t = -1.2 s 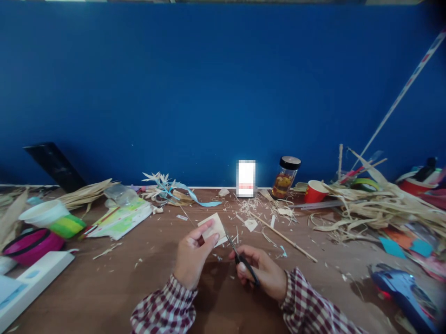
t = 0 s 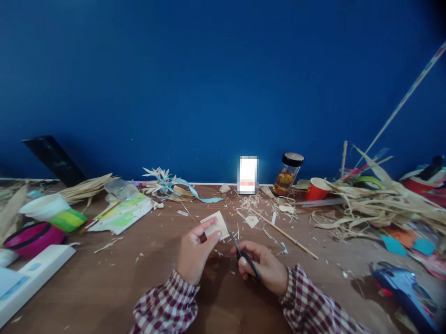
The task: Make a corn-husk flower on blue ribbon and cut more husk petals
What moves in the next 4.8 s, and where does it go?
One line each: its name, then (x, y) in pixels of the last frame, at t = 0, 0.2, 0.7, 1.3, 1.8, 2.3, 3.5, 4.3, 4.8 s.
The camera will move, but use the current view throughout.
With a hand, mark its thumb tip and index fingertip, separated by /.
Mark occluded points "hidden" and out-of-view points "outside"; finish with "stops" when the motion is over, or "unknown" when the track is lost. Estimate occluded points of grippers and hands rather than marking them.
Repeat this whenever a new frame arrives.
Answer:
black-handled scissors: (240, 253) (239, 253) (239, 253) (238, 252) (238, 252) (238, 251) (239, 249) (260, 233) (262, 235)
small square piece of corn husk: (216, 226) (216, 227) (216, 227) (216, 227) (216, 227) (217, 228) (221, 232) (216, 229) (208, 223)
left hand: (219, 232)/(215, 218) (220, 232)/(215, 218) (220, 233)/(216, 219) (220, 232)/(215, 217) (220, 232)/(215, 217) (223, 234)/(218, 219) (227, 237)/(222, 223) (222, 235)/(214, 215) (210, 224)/(212, 223)
right hand: (239, 261)/(233, 255) (238, 262)/(232, 256) (238, 262)/(232, 256) (236, 262)/(232, 256) (236, 261)/(232, 256) (235, 260)/(232, 254) (237, 255)/(234, 254) (262, 250)/(260, 228) (266, 242)/(266, 233)

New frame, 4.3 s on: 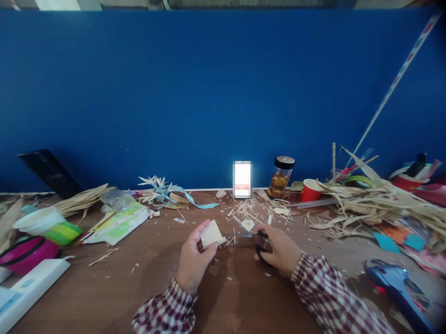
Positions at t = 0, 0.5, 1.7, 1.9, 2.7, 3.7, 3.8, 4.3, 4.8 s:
small square piece of corn husk: (211, 235) (203, 229) (230, 254) (234, 254) (233, 241) stops
left hand: (217, 241)/(209, 221) (205, 231)/(207, 229) (223, 242)/(232, 242) (219, 241)/(232, 242) (229, 251)/(231, 250) (233, 253)/(231, 251) (233, 253)/(231, 252) (233, 254)/(230, 255) (233, 250)/(222, 240)
right hand: (258, 254)/(255, 232) (261, 246)/(262, 237) (236, 256)/(235, 253) (239, 251)/(242, 255) (240, 251)/(239, 238) (239, 251)/(240, 250) (239, 251)/(240, 251) (238, 253)/(241, 251) (239, 248)/(251, 243)

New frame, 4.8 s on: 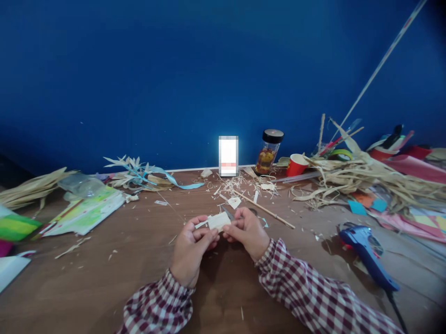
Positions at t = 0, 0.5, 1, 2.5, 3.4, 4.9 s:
black-handled scissors: (244, 213) (244, 213) (244, 213) (244, 213) (240, 219) (206, 250)
small square piece of corn husk: (219, 222) (217, 224) (215, 225) (221, 242) (185, 217) (175, 210)
left hand: (217, 228)/(207, 219) (220, 231)/(208, 214) (221, 235)/(202, 210) (225, 243)/(224, 251) (197, 218)/(195, 220) (181, 214)/(183, 211)
right hand: (223, 226)/(236, 219) (224, 229)/(235, 222) (225, 226)/(232, 218) (246, 202)/(251, 194) (246, 236)/(248, 231) (221, 255)/(209, 252)

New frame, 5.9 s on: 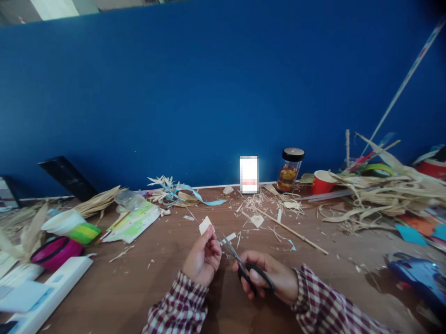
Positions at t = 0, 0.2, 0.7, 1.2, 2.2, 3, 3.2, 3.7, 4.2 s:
black-handled scissors: (241, 264) (241, 264) (241, 264) (242, 264) (242, 263) (243, 260) (244, 259) (249, 254) (252, 267)
right hand: (248, 273)/(237, 271) (248, 272)/(237, 271) (249, 272)/(237, 271) (249, 272)/(238, 271) (249, 270)/(238, 270) (249, 262)/(239, 267) (249, 261)/(239, 267) (248, 257)/(243, 258) (265, 288)/(258, 268)

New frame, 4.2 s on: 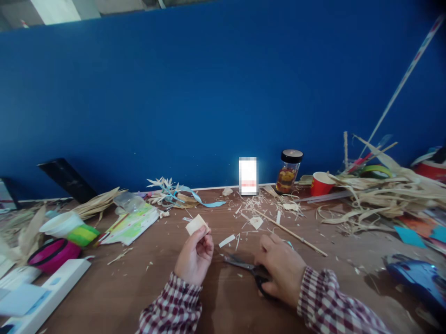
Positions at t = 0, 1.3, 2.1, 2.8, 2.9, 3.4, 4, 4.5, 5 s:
black-handled scissors: (251, 269) (250, 289) stops
small square piece of corn husk: (197, 225) (235, 248) (232, 246) (222, 238) (224, 239) (231, 243) (240, 253) (240, 241) (243, 243)
left hand: (204, 229)/(205, 225) (244, 254)/(242, 261) (240, 250)/(239, 256) (232, 243)/(229, 243) (233, 244)/(230, 245) (239, 247)/(237, 246) (242, 252)/(244, 249) (243, 252)/(243, 249) (241, 250)/(241, 249)
right hand: (264, 290)/(257, 270) (245, 261)/(252, 257) (262, 236)/(263, 241) (295, 218)/(293, 220) (294, 218)/(290, 220) (261, 236)/(254, 224) (251, 263)/(248, 259) (250, 251)/(249, 245) (250, 247)/(250, 246)

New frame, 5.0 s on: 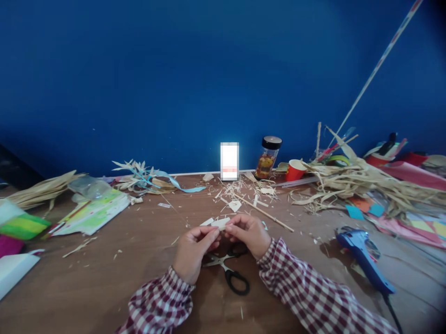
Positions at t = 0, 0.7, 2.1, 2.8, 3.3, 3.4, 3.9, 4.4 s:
small square piece of corn husk: (220, 225) (220, 224) (218, 227) (219, 233) (218, 233) (219, 232) (207, 223) (188, 215)
left hand: (218, 231)/(217, 230) (219, 231)/(216, 233) (222, 233)/(211, 216) (226, 243)/(220, 221) (226, 245)/(222, 228) (226, 244)/(221, 229) (211, 230)/(210, 224) (197, 217)/(193, 215)
right hand: (227, 227)/(227, 227) (225, 229)/(228, 228) (227, 227)/(233, 220) (223, 237)/(228, 223) (224, 235)/(229, 221) (225, 233)/(231, 218) (238, 215)/(240, 210) (237, 282)/(232, 259)

